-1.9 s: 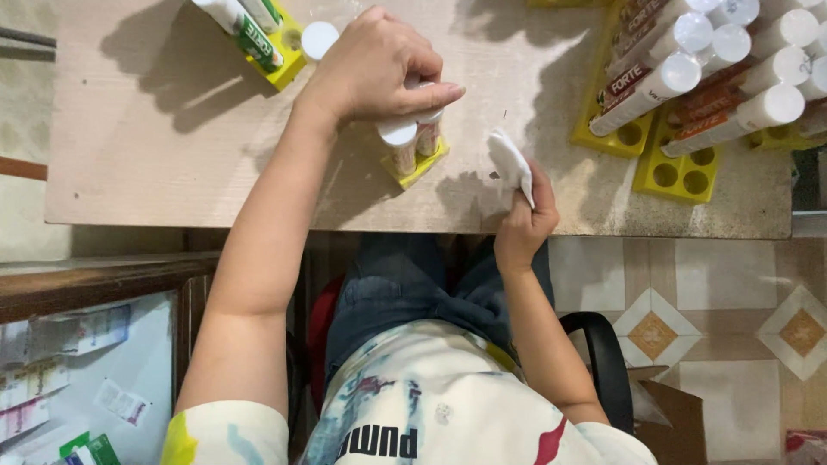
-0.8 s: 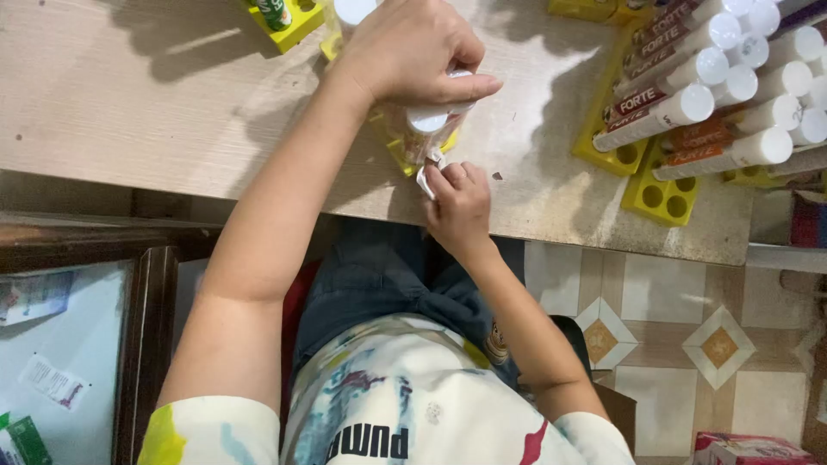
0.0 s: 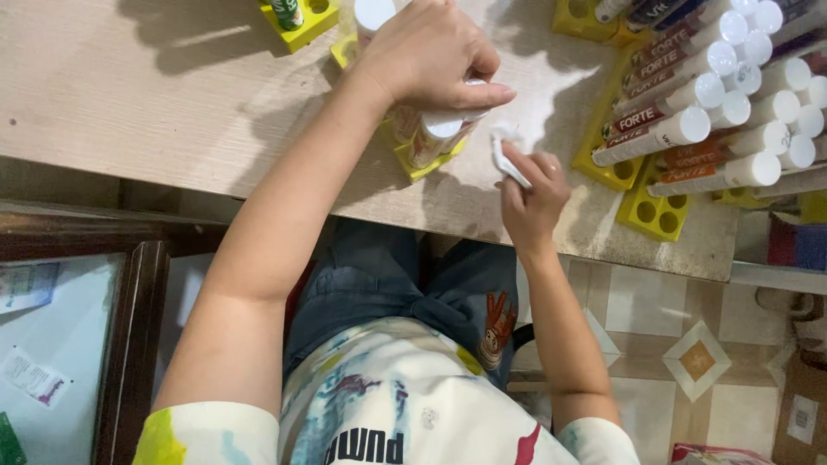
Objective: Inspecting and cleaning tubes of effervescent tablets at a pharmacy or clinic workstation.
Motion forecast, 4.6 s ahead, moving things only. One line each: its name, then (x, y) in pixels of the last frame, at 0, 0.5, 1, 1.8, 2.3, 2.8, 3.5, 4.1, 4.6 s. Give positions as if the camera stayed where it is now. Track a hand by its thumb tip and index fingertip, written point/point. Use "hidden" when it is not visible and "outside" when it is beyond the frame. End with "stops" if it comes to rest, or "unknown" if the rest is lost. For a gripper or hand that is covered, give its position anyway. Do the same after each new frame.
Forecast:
white cleaning wipe: (507, 155) (460, 166) (457, 166) (438, 176) (539, 177) (504, 169) (378, 113) (435, 36) (410, 142)
yellow rack of orange tubes: (416, 127) (417, 126) (415, 128) (412, 128) (408, 126) (374, 113) (359, 104) (358, 121) (359, 114)
left hand: (508, 95)/(464, 91) (509, 94)/(466, 84) (511, 94)/(461, 88) (509, 94)/(462, 87) (476, 92)/outside (338, 88)/outside (305, 73)/(300, 9) (299, 90)/(300, 48) (292, 81)/(297, 46)
right hand: (502, 180)/(494, 152) (461, 182)/(460, 168) (468, 177)/(467, 163) (449, 189)/(435, 173) (541, 195)/(534, 154) (487, 181)/(506, 147) (362, 154)/(372, 100) (447, 50)/(434, 39) (397, 162)/(407, 138)

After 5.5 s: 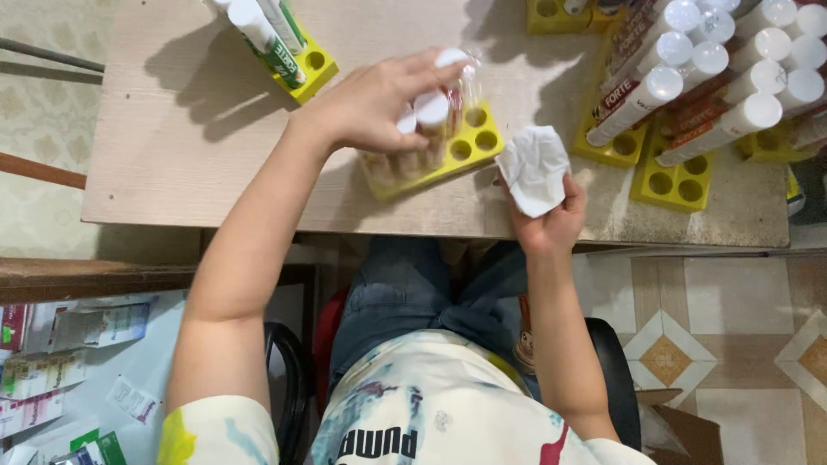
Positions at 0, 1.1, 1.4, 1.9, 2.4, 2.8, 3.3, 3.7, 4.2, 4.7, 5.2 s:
white cleaning wipe: (534, 168) (449, 149) (447, 139) (438, 161) (414, 154) (409, 171) (446, 191) (510, 164) (497, 142) (516, 144) (516, 144)
yellow rack of orange tubes: (429, 139) (407, 131) (397, 130) (404, 137) (402, 137) (402, 139) (407, 146) (411, 142) (411, 125) stops
orange and white tablet tube: (455, 93) (462, 114) (461, 106) (461, 124) (459, 126) (459, 128) (459, 131) (455, 124) (438, 115) stops
left hand: (414, 136)/(459, 57) (428, 68)/(424, 69) (427, 67)/(418, 74) (435, 73)/(418, 78) (435, 78)/(420, 85) (437, 81)/(420, 87) (435, 83)/(422, 84) (432, 78)/(416, 75) (416, 20)/(390, 16) (380, 126)/(355, 78) (425, 171)/(371, 106)
right hand: (570, 176)/(543, 144) (456, 183)/(471, 152) (456, 166)/(466, 131) (467, 187)/(455, 162) (442, 184)/(425, 156) (444, 195)/(420, 175) (475, 199)/(461, 185) (546, 167)/(544, 148) (485, 173)/(494, 153) (501, 169)/(522, 131) (492, 173)/(517, 140)

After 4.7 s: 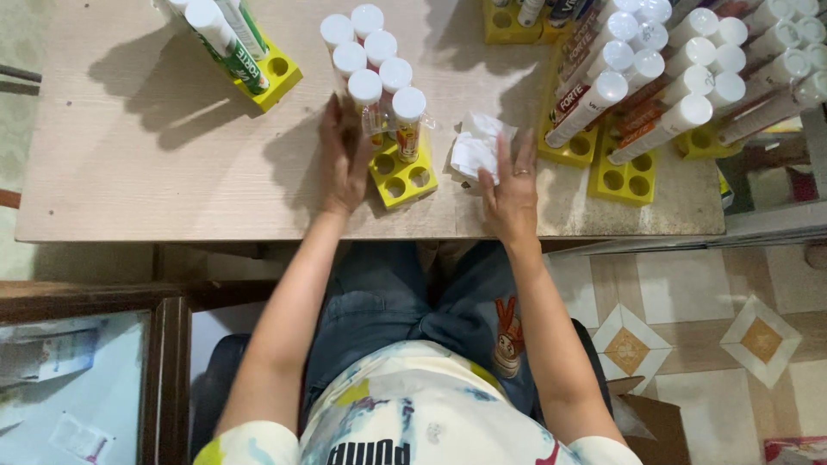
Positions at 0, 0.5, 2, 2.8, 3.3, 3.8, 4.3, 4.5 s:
left hand: (361, 136)/(333, 89) (405, 180)/(350, 116) (438, 125)/(438, 92) (420, 141)/(404, 109) (406, 118)/(397, 96) (400, 111)/(393, 90) (390, 93)/(375, 94) (388, 91)/(374, 92)
right hand: (478, 175)/(495, 138) (470, 179)/(491, 147) (485, 175)/(501, 149) (467, 173)/(501, 132) (413, 134)/(432, 121) (430, 121)/(436, 126) (441, 106)/(442, 116) (449, 102)/(449, 113)

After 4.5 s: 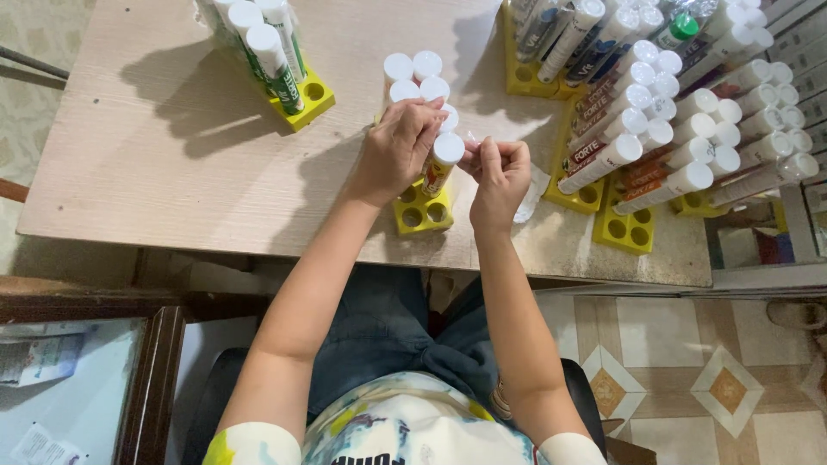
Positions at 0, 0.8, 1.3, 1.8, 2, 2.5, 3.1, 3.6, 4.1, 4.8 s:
yellow rack of orange tubes: (420, 155) (423, 150) (430, 139) (395, 89) (376, 45) stops
orange and white tablet tube: (441, 163) (449, 153) (562, 117) (531, 151) (499, 131) (469, 78) (474, 75) (477, 69) stops
left hand: (443, 123)/(431, 122) (448, 141)/(458, 104) (479, 190)/(471, 145) (429, 178)/(437, 180) (430, 137)/(430, 134) (475, 87)/(476, 84) (470, 72)/(471, 60) (474, 75)/(472, 61) (481, 84)/(468, 60) (465, 64)/(472, 56)
right hand: (489, 139)/(488, 149) (445, 149)/(476, 125) (602, 95)/(624, 87) (594, 91)/(550, 92) (546, 71)/(509, 65) (514, 57)/(474, 54) (492, 63)/(472, 56) (489, 57)/(467, 51) (493, 53)/(466, 50) (488, 60)/(474, 51)

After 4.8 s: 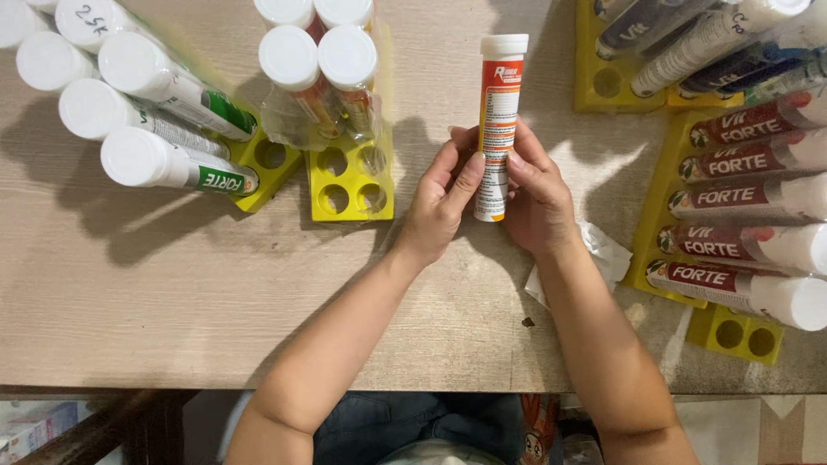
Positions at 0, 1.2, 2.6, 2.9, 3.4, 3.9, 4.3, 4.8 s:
orange and white tablet tube: (498, 128) (506, 129) (516, 135) (516, 137) (518, 135) stops
left hand: (476, 160)/(490, 128) (491, 162)/(495, 136) (506, 170)/(508, 142) (509, 173)/(506, 145) stops
right hand: (514, 156)/(494, 108) (527, 155)/(502, 116) (533, 164)/(499, 114) (533, 160)/(498, 115) (543, 149)/(502, 115) (532, 147)/(498, 117) (531, 149)/(496, 116) (529, 154)/(497, 118)

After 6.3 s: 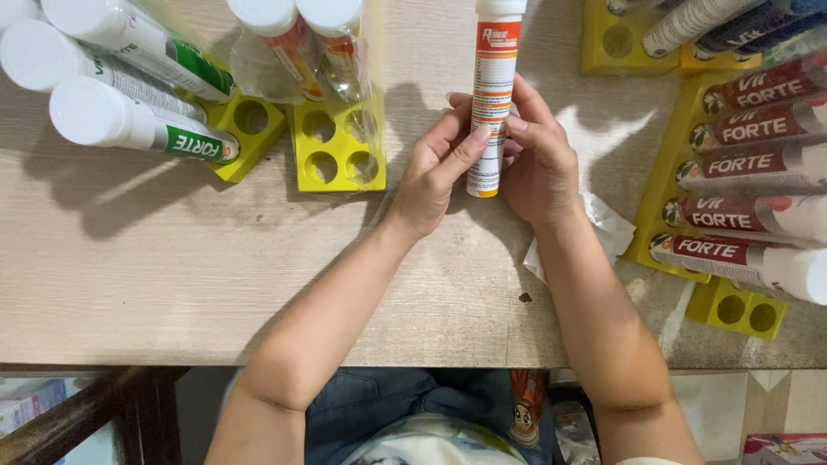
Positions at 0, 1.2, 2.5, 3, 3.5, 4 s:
orange and white tablet tube: (492, 96) (495, 88) (501, 85) (504, 84) (503, 71) (500, 75)
left hand: (481, 133)/(499, 104) (481, 135)/(493, 85) (501, 156)/(498, 95) (507, 156)/(504, 103) (502, 150)/(493, 87) (499, 151)/(492, 89)
right hand: (517, 122)/(494, 64) (582, 96)/(505, 61) (519, 112)/(495, 63) (519, 107)/(494, 70) (514, 103)/(487, 70) (510, 104)/(484, 71)

